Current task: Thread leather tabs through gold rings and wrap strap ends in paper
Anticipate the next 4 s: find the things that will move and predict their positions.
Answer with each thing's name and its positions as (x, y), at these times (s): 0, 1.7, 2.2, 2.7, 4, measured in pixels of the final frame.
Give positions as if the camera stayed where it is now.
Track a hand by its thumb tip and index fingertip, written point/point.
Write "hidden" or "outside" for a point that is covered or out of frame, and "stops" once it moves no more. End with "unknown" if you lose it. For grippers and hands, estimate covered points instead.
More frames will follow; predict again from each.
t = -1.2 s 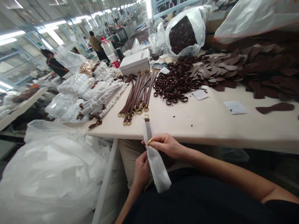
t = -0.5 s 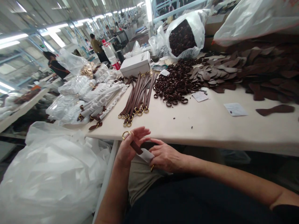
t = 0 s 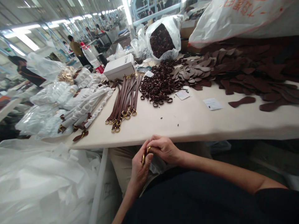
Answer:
brown leather strap with gold rings: (146, 156) hidden hidden (139, 151) (143, 152)
white paper sleeve: (157, 166) hidden hidden (150, 170) (152, 172)
brown leather tab: (242, 101) (242, 101) (244, 103) (215, 113) (157, 152)
right hand: (148, 148)/(146, 151) (167, 132)/(165, 131) (242, 105)/(242, 104) (216, 114)/(211, 107) (159, 150)/(162, 158)

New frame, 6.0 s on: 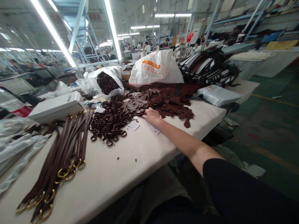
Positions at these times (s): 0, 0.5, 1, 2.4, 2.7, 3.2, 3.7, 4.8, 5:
brown leather strap with gold rings: hidden outside outside outside outside (97, 219) outside hidden hidden
brown leather tab: (144, 115) (137, 141) (117, 207) (120, 201) (118, 218) (117, 201) (109, 223) outside outside
right hand: (142, 116)/(145, 115) (141, 139)/(142, 139) (124, 198)/(125, 196) (123, 201)/(124, 204) (115, 223)/outside (116, 204)/(120, 207) outside outside outside

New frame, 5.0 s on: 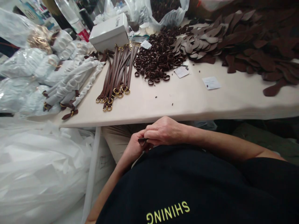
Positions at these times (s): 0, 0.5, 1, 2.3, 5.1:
brown leather strap with gold rings: hidden (147, 133) (147, 140) (59, 88) hidden
white paper sleeve: hidden (151, 143) (152, 147) (59, 88) hidden
brown leather tab: (143, 142) (153, 130) (149, 136) hidden hidden
brown leather tab: (143, 140) (155, 127) (151, 133) hidden hidden
left hand: (156, 137)/(151, 142) (146, 129)/(149, 134) (147, 132)/(151, 141) unknown
right hand: (147, 140)/(148, 140) (156, 128)/(157, 130) (151, 135)/(152, 136) (115, 73)/(114, 69) (105, 111)/(102, 114)

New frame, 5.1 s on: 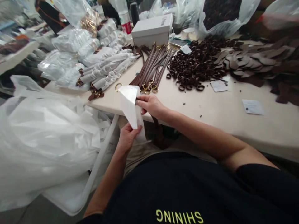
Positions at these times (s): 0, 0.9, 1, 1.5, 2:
brown leather strap with gold rings: (155, 121) (146, 117) (136, 109) (145, 131) (146, 134)
white paper sleeve: hidden (98, 114) (98, 119) (115, 119) (117, 120)
right hand: (134, 103)/(131, 105) (125, 105)/(125, 109) (134, 111)/(136, 117) (145, 133)/(149, 137) (147, 136)/(152, 139)

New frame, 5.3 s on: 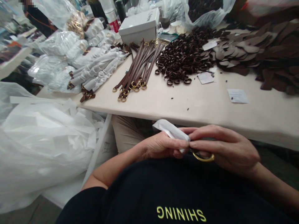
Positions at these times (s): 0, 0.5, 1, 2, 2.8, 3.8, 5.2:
brown leather strap with gold rings: (192, 150) (227, 155) (146, 143) (145, 138) (129, 126) (152, 121) hidden
white paper sleeve: (171, 131) (191, 146) (136, 125) (145, 138) (141, 134) (155, 140) hidden
left hand: (190, 145)/(198, 135) (138, 116)/(151, 116) (122, 106)/(132, 100) unknown
right hand: (196, 148)/(185, 143) (235, 136)/(220, 152) (155, 134)/(154, 143) (136, 122)/(133, 128) (143, 141)/(144, 143) (155, 111)/(151, 112) outside

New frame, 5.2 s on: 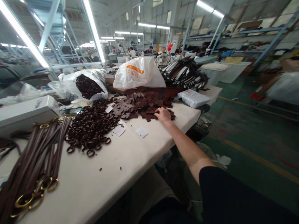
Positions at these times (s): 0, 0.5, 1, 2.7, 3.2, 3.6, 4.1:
brown leather tab: hidden (152, 116) (133, 134) (101, 208) hidden hidden hidden
brown leather tab: hidden hidden hidden (150, 120) (150, 121) (140, 123) (89, 223)
right hand: (155, 114)/(156, 113) (154, 115)/(150, 113) (138, 133)/(133, 132) (94, 216)/(100, 212) (151, 122)/(145, 120) (143, 126)/(140, 125) (104, 213)/(89, 213)

